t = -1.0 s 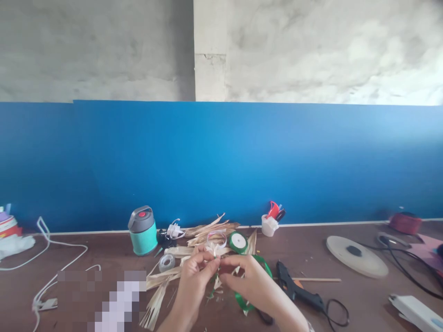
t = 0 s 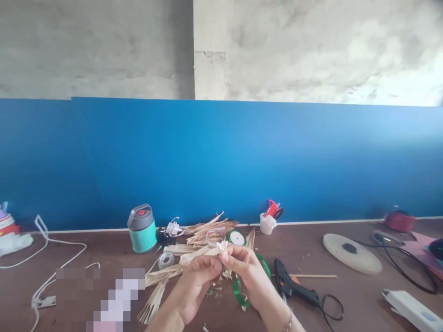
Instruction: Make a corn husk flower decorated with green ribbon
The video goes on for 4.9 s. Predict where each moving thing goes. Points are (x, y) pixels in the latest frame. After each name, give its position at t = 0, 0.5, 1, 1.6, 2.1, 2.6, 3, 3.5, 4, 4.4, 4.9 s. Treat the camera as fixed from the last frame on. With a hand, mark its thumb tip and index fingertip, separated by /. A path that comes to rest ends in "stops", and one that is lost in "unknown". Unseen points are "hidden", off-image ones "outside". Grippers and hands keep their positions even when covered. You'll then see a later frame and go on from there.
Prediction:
pale corn husk flower with green stem: (223, 249) (239, 236) (224, 244) (220, 242) (211, 244) (220, 251) (222, 251) (223, 253) (221, 265) (222, 267) (223, 269)
left hand: (222, 261)/(220, 273) (216, 251)/(210, 271) (226, 258)/(227, 265) (220, 255)/(223, 262) (215, 256)/(217, 259) (214, 259)/(220, 260) (218, 261)/(223, 263) (220, 261)/(221, 248) (216, 267)/(221, 274) (218, 270)/(225, 272) (215, 273)/(225, 275)
right hand: (222, 256)/(226, 263) (241, 235)/(240, 244) (227, 246)/(228, 256) (225, 253)/(221, 261) (234, 246)/(239, 267) (227, 259)/(220, 268) (222, 262)/(231, 277) (229, 262)/(234, 268) (228, 267)/(234, 277) (225, 269)/(232, 275) (223, 266)/(232, 282)

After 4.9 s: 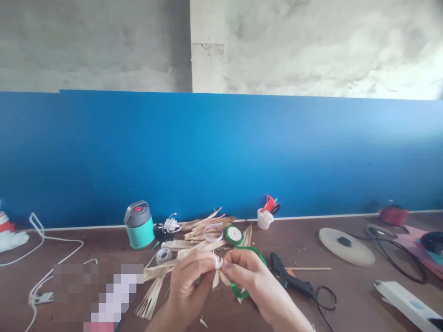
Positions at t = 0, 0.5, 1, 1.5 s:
pale corn husk flower with green stem: (219, 265) (220, 268) (213, 255) (206, 256)
left hand: (211, 268)/(220, 270) (214, 265)/(223, 270) (206, 260)/(212, 262) (201, 256)/(203, 260)
right hand: (219, 261)/(228, 277) (224, 257)/(223, 257) (223, 250)/(226, 267) (213, 268)/(221, 276)

